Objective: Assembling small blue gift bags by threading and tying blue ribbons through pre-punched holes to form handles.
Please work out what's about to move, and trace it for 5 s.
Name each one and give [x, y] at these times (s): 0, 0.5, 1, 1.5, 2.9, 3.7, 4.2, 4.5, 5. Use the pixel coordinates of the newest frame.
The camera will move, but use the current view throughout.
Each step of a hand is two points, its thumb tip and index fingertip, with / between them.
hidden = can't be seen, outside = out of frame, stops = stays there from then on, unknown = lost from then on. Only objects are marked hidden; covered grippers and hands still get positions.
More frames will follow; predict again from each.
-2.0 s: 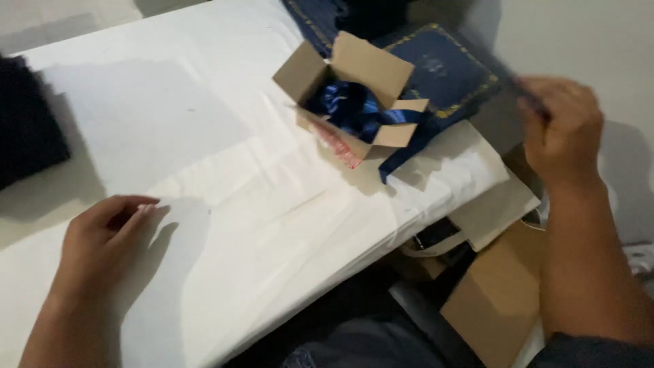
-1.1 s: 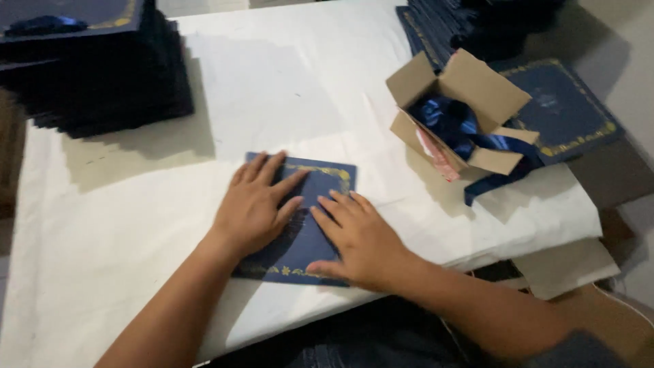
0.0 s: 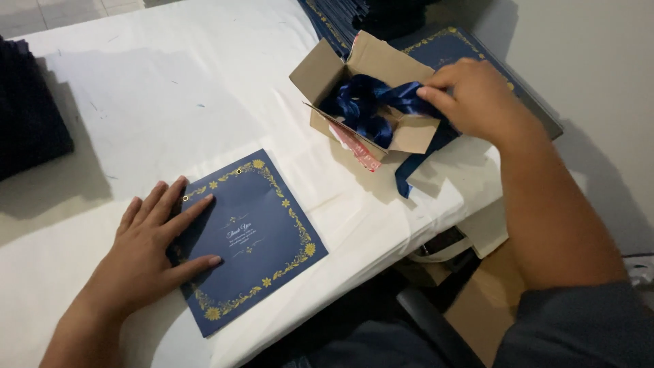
blue satin ribbon: [411, 97] [327, 155] [218, 231] [286, 205] [305, 174] [311, 174] stops
left hand: [217, 261]/[211, 198] [214, 266]/[208, 201] [188, 239]/[186, 241] [207, 236]/[209, 237] [179, 213]/[178, 203] [188, 215]/[192, 210] [192, 217]/[191, 210] stops
right hand: [422, 91]/[419, 94] [355, 11]/outside [207, 244]/[233, 240] [327, 184]/[321, 171] [198, 204]/[199, 203] [202, 206]/[200, 208] stops

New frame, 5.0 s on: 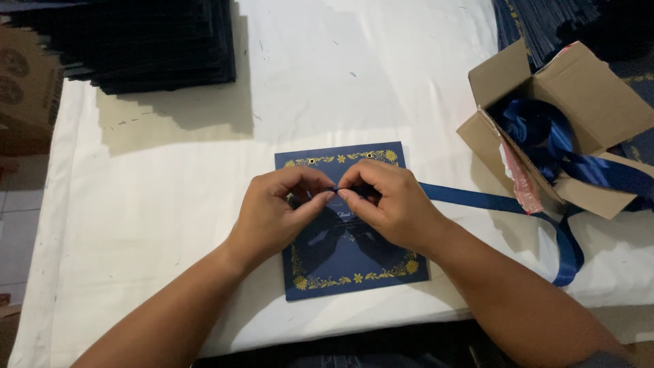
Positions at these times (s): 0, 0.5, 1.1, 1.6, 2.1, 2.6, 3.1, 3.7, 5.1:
blue gift bag with gold border: [350, 221] [350, 221] [350, 221] [350, 221] [350, 221] [350, 221] [347, 220] [337, 240] [343, 255]
blue satin ribbon: [475, 200] [472, 203] [473, 204] [471, 204] [469, 201] [481, 204] [498, 203] [477, 200] [475, 198]
left hand: [328, 195]/[331, 185] [326, 196]/[329, 187] [322, 205]/[329, 200] [324, 200]/[333, 195] [325, 196]/[329, 192] [331, 195]/[334, 198] [362, 162]/[356, 144] [338, 172]/[338, 161] [343, 184]/[344, 176]
right hand: [344, 188]/[342, 190] [343, 191]/[336, 191] [346, 190]/[339, 192] [338, 186]/[334, 193] [337, 185]/[334, 190] [343, 193]/[335, 192] [384, 135]/[388, 139] [359, 166]/[363, 170] [349, 180]/[355, 185]

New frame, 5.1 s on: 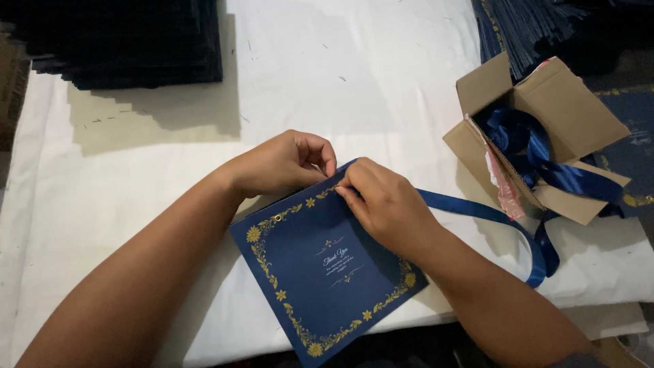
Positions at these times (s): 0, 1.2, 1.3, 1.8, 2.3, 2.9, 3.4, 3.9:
blue satin ribbon: [465, 205] [356, 171] [346, 173] [306, 128] [302, 182] [324, 171] [381, 179] [305, 173]
left hand: [335, 190]/[336, 182] [367, 184]/[361, 160] [359, 183]/[357, 173] [275, 38]/[290, 35] [321, 190]/[324, 186] [293, 162]/[291, 162] [311, 180]/[307, 182] [268, 145]/[284, 158]
right hand: [342, 186]/[348, 191] [377, 164]/[365, 155] [357, 161]/[351, 150] [358, 178]/[359, 173] [308, 195]/[306, 128] [340, 147]/[341, 129] [283, 194]/[285, 146] [299, 170]/[301, 170]

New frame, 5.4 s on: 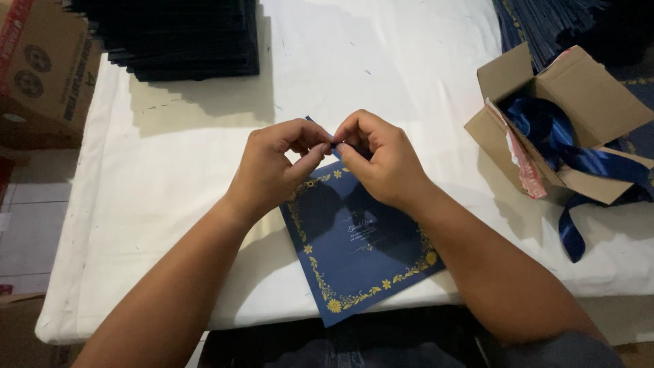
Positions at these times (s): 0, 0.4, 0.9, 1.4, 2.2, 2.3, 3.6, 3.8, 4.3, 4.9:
blue gift bag with gold border: [361, 231] [361, 231] [361, 231] [361, 231] [359, 229] [360, 229] [370, 220] [371, 226] [375, 234] [356, 252]
blue satin ribbon: [336, 146] [329, 143] [330, 144] [335, 147] [330, 149] [333, 152] [395, 151] [332, 188] [351, 204] [341, 216]
left hand: [324, 147]/[331, 141] [323, 150]/[329, 147] [320, 155]/[328, 150] [321, 146]/[325, 151] [304, 179]/[298, 180] [307, 173]/[300, 178] [315, 173]/[324, 164] [259, 120]/[262, 112] [309, 174]/[277, 188] [299, 163]/[289, 166]
right hand: [342, 146]/[336, 143] [337, 149]/[329, 144] [337, 147]/[333, 155] [332, 145]/[332, 147] [331, 154]/[337, 158] [329, 159]/[333, 161] [316, 185]/[327, 174] [306, 207]/[319, 154] [364, 137]/[372, 139] [361, 154]/[370, 152]

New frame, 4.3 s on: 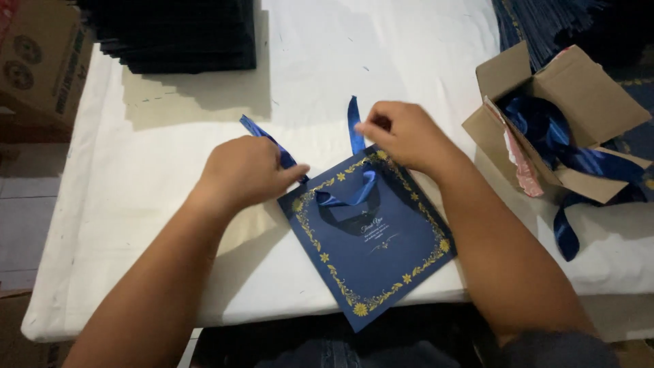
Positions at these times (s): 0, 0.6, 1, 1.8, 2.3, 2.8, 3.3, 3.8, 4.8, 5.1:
blue gift bag with gold border: [372, 231] [352, 249] [340, 255] [342, 255] [337, 260] [337, 270] [334, 272] [327, 267] [336, 253] [336, 252]
blue satin ribbon: [347, 201] [338, 213] [332, 198] [327, 186] [328, 186] [336, 208] [333, 200] [322, 199] [330, 192] [331, 190]
left hand: [305, 170]/[273, 184] [295, 159]/[286, 162] [298, 138]/[283, 135] [315, 187]/[313, 189] [306, 179]/[305, 189] [315, 210]/[312, 195] [312, 203]/[303, 204] [282, 218]/[280, 185] [307, 222]/[323, 177] [325, 204]/[319, 154]
right hand: [361, 134]/[369, 136] [358, 151]/[367, 148] [353, 138]/[363, 134] [343, 193]/[356, 185] [354, 182]/[347, 177] [356, 219]/[371, 196] [353, 199]/[357, 203] [368, 205]/[370, 179] [354, 136]/[363, 141] [351, 129]/[364, 131]

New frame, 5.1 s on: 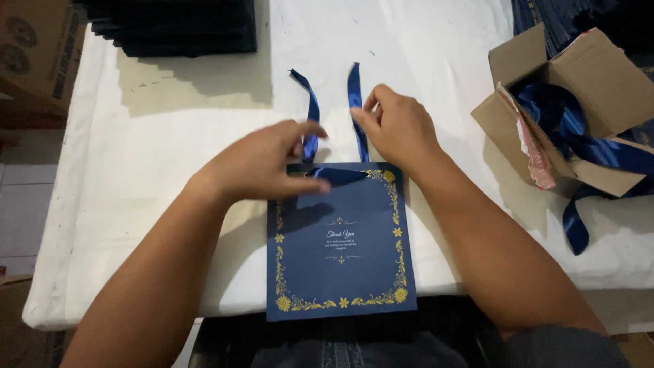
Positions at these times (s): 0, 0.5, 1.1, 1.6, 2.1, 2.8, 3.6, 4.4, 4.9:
blue gift bag with gold border: [340, 239] [344, 234] [346, 228] [335, 219] stops
blue satin ribbon: [335, 176] [337, 170] [337, 162] [336, 138] [330, 119] [324, 110] [329, 111] [330, 113] [331, 118]
left hand: [330, 191]/[324, 139] [323, 108]/[295, 118] [314, 105]/[309, 98] [334, 73]/[329, 72] [326, 69]/[327, 77] [313, 85]/[325, 84] [322, 84]/[326, 71] [301, 76]/[315, 71] [325, 104]/[330, 89]
right hand: [357, 112]/[370, 115] [364, 111]/[374, 119] [351, 92]/[357, 97] [348, 85]/[351, 59] [343, 76]/[341, 82] [327, 92]/[335, 106] [326, 93]/[338, 83] [330, 95]/[333, 96] [324, 104]/[329, 102]

